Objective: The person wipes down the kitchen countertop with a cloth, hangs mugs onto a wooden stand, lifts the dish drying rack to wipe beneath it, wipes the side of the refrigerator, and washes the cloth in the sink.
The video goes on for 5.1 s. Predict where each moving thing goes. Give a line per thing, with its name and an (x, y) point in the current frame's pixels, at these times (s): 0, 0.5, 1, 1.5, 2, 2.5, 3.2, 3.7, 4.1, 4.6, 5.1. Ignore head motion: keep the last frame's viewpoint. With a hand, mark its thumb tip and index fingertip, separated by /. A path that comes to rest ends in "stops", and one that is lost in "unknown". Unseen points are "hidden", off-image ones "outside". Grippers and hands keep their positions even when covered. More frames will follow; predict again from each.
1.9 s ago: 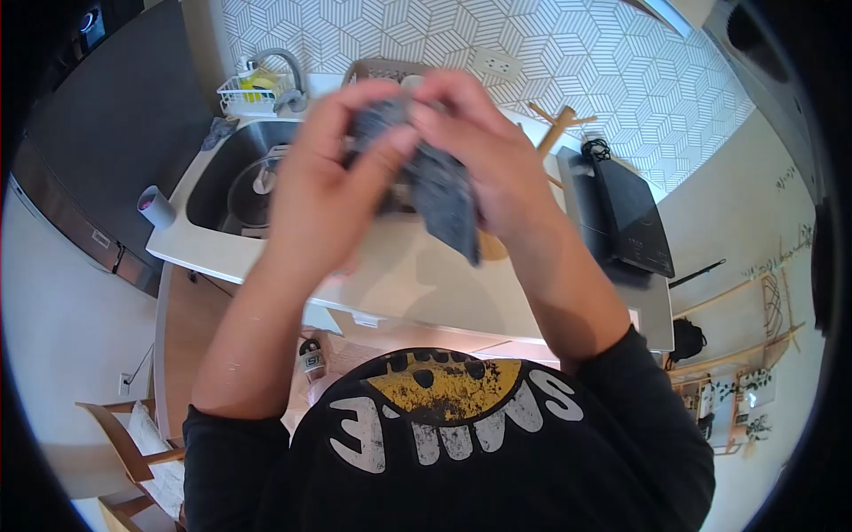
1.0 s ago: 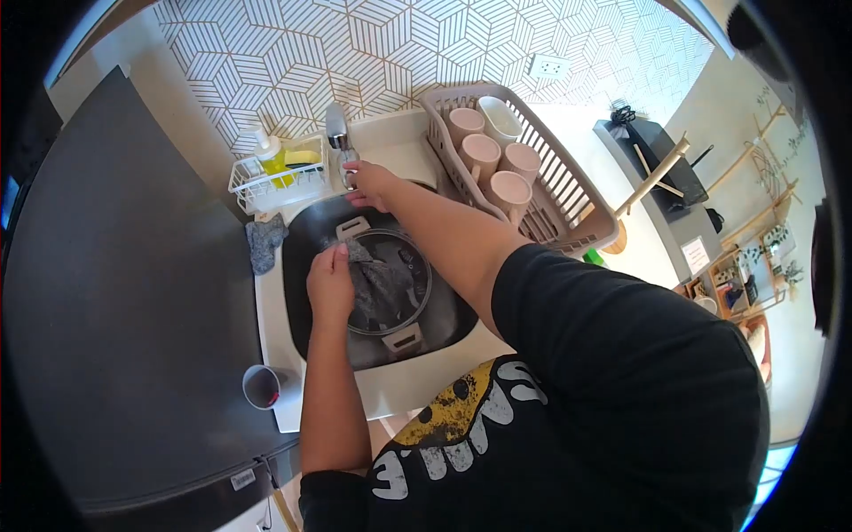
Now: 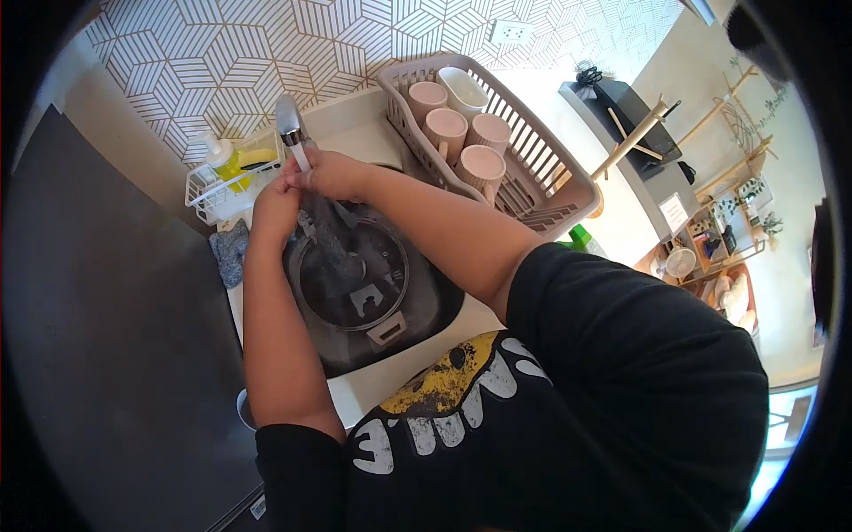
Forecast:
gray cleaning cloth: (330, 233) (296, 207) (319, 219) (343, 239) (332, 179) (337, 242) (360, 274) (354, 248) (348, 249) (332, 264) (365, 241)
left hand: (298, 178)/(302, 181) (250, 193)/(262, 179) (319, 209)/(331, 208) (326, 199)/(331, 207) (325, 157)/(327, 163) (326, 244)/(348, 249) (356, 246)/(375, 251) (380, 243)/(375, 245) (355, 264)/(348, 264) (359, 268)/(342, 279) (387, 258)/(372, 268)
right hand: (287, 179)/(286, 176) (323, 211)/(318, 201) (320, 195)/(330, 191) (312, 179)/(308, 172) (318, 222)/(315, 214) (355, 254)/(336, 231) (327, 246)/(323, 261) (323, 240)/(301, 232) (325, 233)/(315, 225) (355, 271)/(303, 282) (375, 246)/(375, 237)

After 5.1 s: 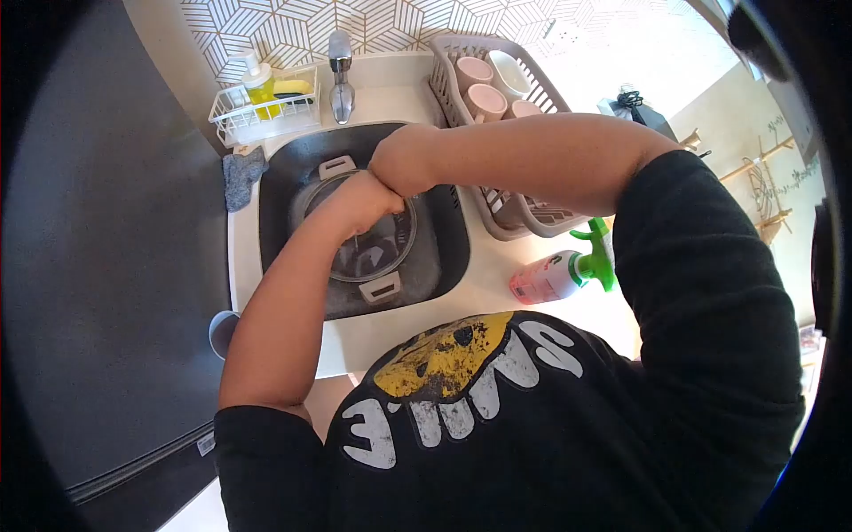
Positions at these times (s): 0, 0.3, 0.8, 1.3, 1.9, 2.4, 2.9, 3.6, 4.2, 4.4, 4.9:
gray cleaning cloth: (386, 186) (387, 198) (401, 197) (327, 197) (537, 80) (674, 232) (680, 181) (634, 232) (642, 257) (659, 276) (658, 255)
wooden mug stand: (688, 141) (688, 141) (688, 141) (688, 141) (688, 141) (688, 141) (688, 141) (688, 141) (688, 141) (688, 141) (623, 167)
left hand: (404, 209)/(387, 216) (379, 187)/(369, 183) (375, 166)/(373, 159) (312, 225)/(295, 204) (448, 143)/(437, 78) (450, 165)/(438, 128) (630, 196)/(624, 176) (625, 198)/(615, 175) (622, 157)/(606, 130) (623, 151)/(609, 124) (612, 151)/(603, 141)
right hand: (396, 192)/(396, 184) (399, 209)/(406, 198) (376, 205)/(389, 190) (381, 170)/(365, 156) (564, 90)/(561, 67) (694, 219)/(692, 208) (706, 156)/(702, 152) (640, 223)/(640, 208) (642, 271)/(643, 259) (664, 272)/(656, 263) (661, 255)/(655, 249)

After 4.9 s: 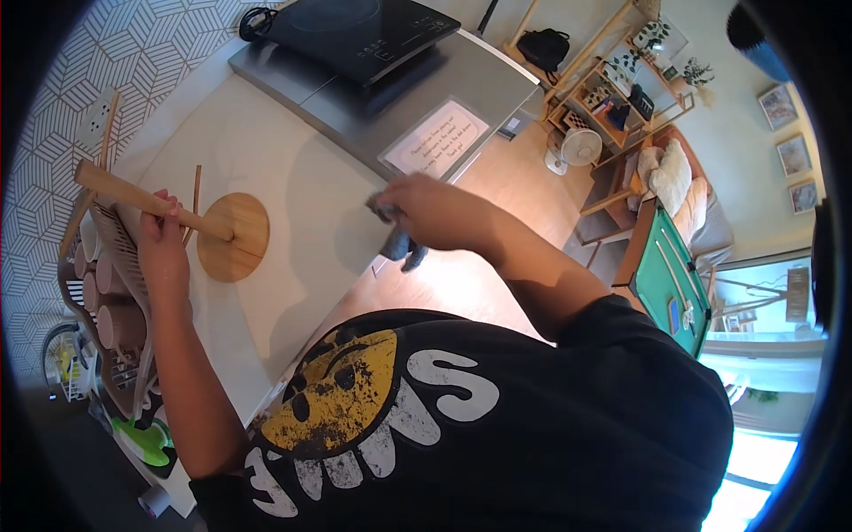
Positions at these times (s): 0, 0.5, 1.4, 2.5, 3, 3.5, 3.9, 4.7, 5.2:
gray cleaning cloth: (397, 229) (314, 195) (310, 187) (285, 290) (318, 287) (280, 270) (270, 265) (320, 197) (346, 210)
wooden mug stand: (186, 218) (166, 308) (156, 393) (162, 319) (175, 235) stops
left hand: (171, 205)/(167, 195) (140, 313)/(135, 292) (121, 432)/(104, 402) (146, 321)/(139, 302) (170, 235)/(155, 225) (292, 301)/(282, 252) (271, 294)/(279, 289) (333, 487)/(331, 486) (290, 458)/(282, 446)
right hand: (398, 228)/(387, 220) (358, 235)/(332, 216) (296, 187)/(305, 151) (324, 321)/(297, 315) (316, 279)/(293, 276) (271, 228)/(243, 222) (260, 217)/(236, 213) (311, 170)/(295, 155) (342, 234)/(339, 198)

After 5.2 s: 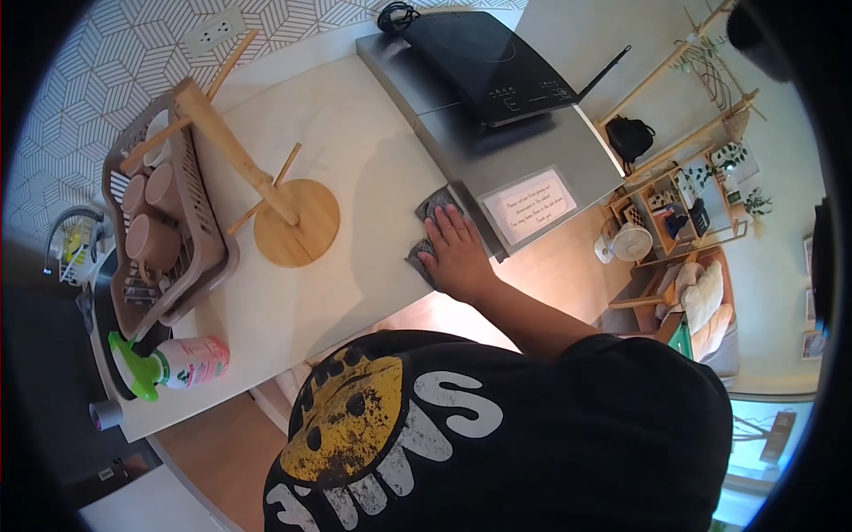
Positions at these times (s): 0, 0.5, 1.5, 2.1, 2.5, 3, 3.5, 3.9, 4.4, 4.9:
gray cleaning cloth: (437, 235) (368, 125) (265, 102) (217, 141) (251, 193) (271, 242) (288, 266) stops
wooden mug stand: (261, 184) (261, 184) (186, 183) (170, 172) (254, 48) (293, 40) stops
pink ribbed mug: (164, 189) (164, 189) (164, 189) (164, 189) (164, 189) (164, 189) (161, 191) (150, 187) (229, 110) (285, 88)
left hand: (279, 441)/(274, 427) (238, 224)/(201, 180) (129, 161)/(135, 154) (99, 167)/(103, 157) (231, 27)/(226, 30) (281, 24)/(263, 21) (167, 207)/(165, 160) (144, 189)/(130, 154) (214, 150)/(191, 95) (146, 272)/(130, 213)
right hand: (422, 256)/(430, 221) (358, 118)/(375, 98) (257, 102)/(259, 95) (211, 139)/(202, 140) (244, 190)/(236, 189) (259, 240)/(251, 239) (261, 240)/(248, 246) (268, 170)/(256, 178) (255, 95)/(239, 116) (288, 89)/(281, 96)

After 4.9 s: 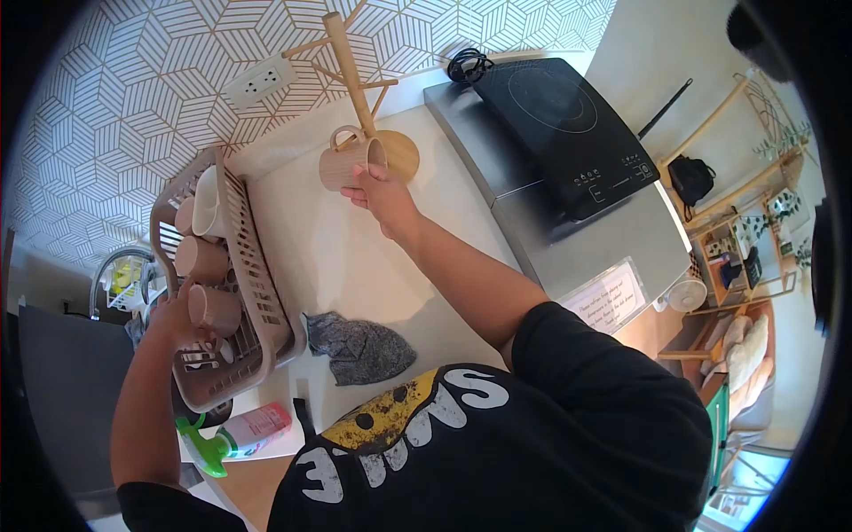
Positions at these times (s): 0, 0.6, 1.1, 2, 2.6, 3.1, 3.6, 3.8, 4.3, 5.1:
pink ribbed mug: (213, 309) (168, 278) (331, 218) (431, 130) (398, 126) (388, 120) (388, 120) (388, 120) (388, 120) hidden
pink ribbed mug: (201, 258) (201, 258) (201, 258) (201, 258) (202, 259) (186, 261) (212, 256) (300, 262) (425, 110) (388, 120)
left hand: (208, 345)/(186, 281) (162, 294)/(146, 256) (297, 202)/(313, 223) (343, 279)/(332, 256) (196, 285)/(184, 232) (185, 266)/(163, 222) (194, 276)/(183, 201) (279, 283)/(272, 163) (169, 206)/(156, 186) (204, 244)/(187, 194)
right hand: (355, 167)/(347, 170) (373, 210)/(381, 177) (332, 274)/(376, 184) (460, 111)/(431, 105) (398, 98)/(389, 111) (441, 125)/(452, 116) (317, 238)/(314, 163) (295, 307)/(288, 186) (450, 89)/(426, 93) (437, 96)/(415, 106)

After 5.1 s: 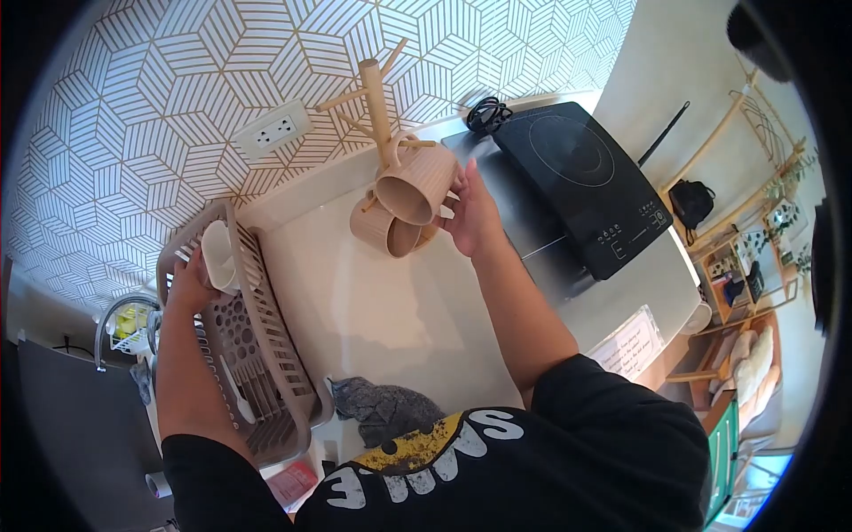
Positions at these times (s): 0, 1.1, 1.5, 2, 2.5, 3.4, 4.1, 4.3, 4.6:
pink ribbed mug: (197, 273) (329, 134) (351, 153) stops
left hand: (217, 302)/(196, 247) (342, 134)/(298, 151) (358, 169)/(319, 161) (260, 396)/(237, 317) outside/(258, 473) (163, 469)/(152, 441) (229, 420)/(245, 398) (234, 420)/(245, 392) (227, 420)/(246, 398)
right hand: (468, 159)/(441, 165) (478, 193)/(479, 180) (417, 244)/(427, 220) (407, 271)/(402, 244) (455, 192)/(441, 206) (540, 478)/(545, 477) (476, 531)/(481, 519) outside/(467, 521) (457, 528)/(465, 517)

